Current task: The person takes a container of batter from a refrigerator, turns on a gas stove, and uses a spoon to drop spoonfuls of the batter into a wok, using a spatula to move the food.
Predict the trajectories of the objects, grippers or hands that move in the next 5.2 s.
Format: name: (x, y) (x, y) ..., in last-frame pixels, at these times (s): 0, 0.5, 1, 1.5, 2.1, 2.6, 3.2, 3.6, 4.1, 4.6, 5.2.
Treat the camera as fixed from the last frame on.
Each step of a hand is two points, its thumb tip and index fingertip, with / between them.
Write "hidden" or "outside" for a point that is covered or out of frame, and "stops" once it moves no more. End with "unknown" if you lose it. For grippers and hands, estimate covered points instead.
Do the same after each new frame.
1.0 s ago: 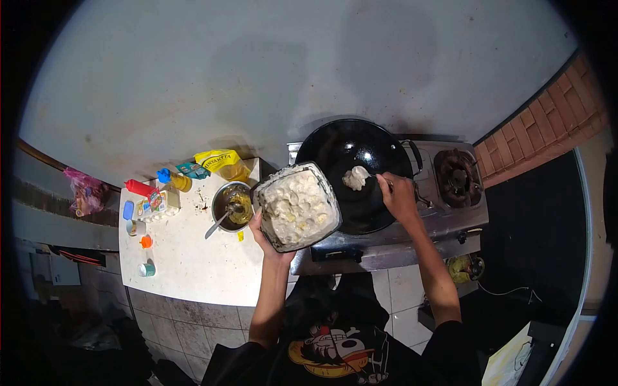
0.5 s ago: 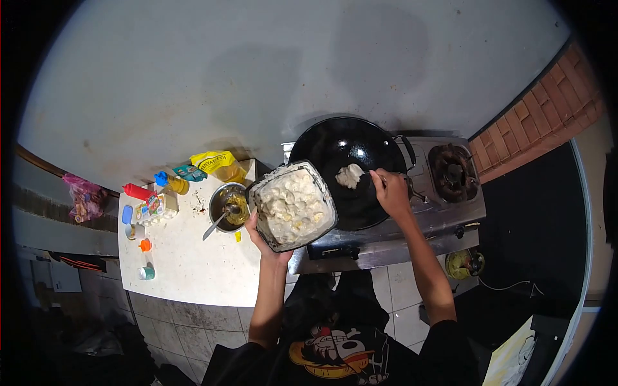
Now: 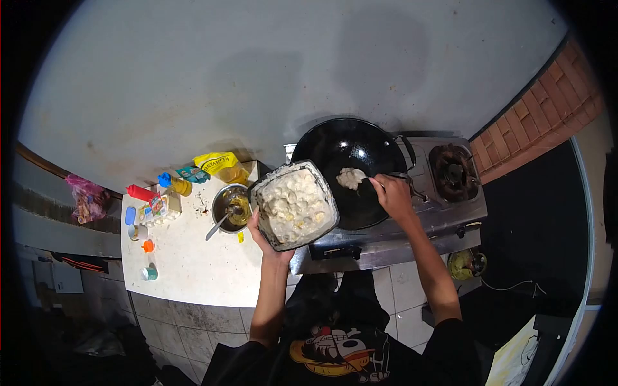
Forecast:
square container of batter: (295, 206) (295, 206) (296, 207) (307, 232) (263, 269) (256, 271) (250, 277) (244, 271) (236, 264) stops
batter-coated metal spoon: (370, 179) (374, 170) (394, 161) (345, 230) (288, 264) (263, 266) (264, 263) (255, 257) (247, 252) hidden hidden
right hand: (373, 180)/(380, 186) (381, 172)/(384, 181) (428, 164)/(412, 178) (362, 237)/(363, 238) (301, 260)/(306, 270) (272, 269)/(273, 268) (264, 261)/(266, 256) (253, 265)/(256, 261) (258, 265)/(259, 259) (412, 228)/(408, 221) (428, 209)/(432, 197)

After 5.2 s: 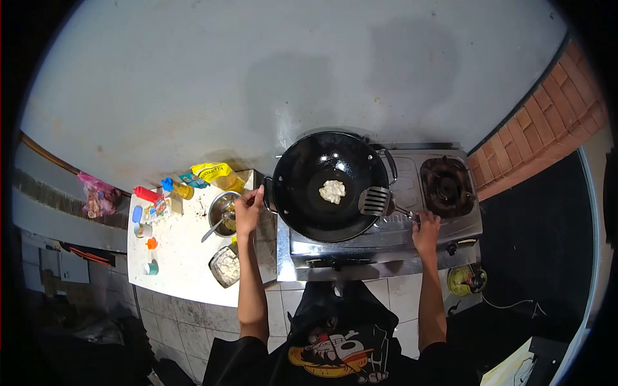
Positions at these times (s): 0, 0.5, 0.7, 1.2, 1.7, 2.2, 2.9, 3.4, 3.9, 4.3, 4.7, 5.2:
slotted metal spatula: (398, 208) (400, 200) (393, 187) (375, 176) (383, 185) (371, 183) (359, 193) (362, 185) (395, 199) (402, 213) (402, 210) (401, 207)
right hand: (415, 225)/(419, 212) (428, 219)/(432, 210) (422, 212)/(426, 204) (403, 192)/(395, 186) (394, 182)/(391, 186) (370, 177)/(378, 181) (355, 184)/(370, 191) (370, 189)/(371, 187) (416, 216)/(410, 210) (432, 228)/(431, 215) (422, 228)/(424, 217) (421, 225)/(423, 213)

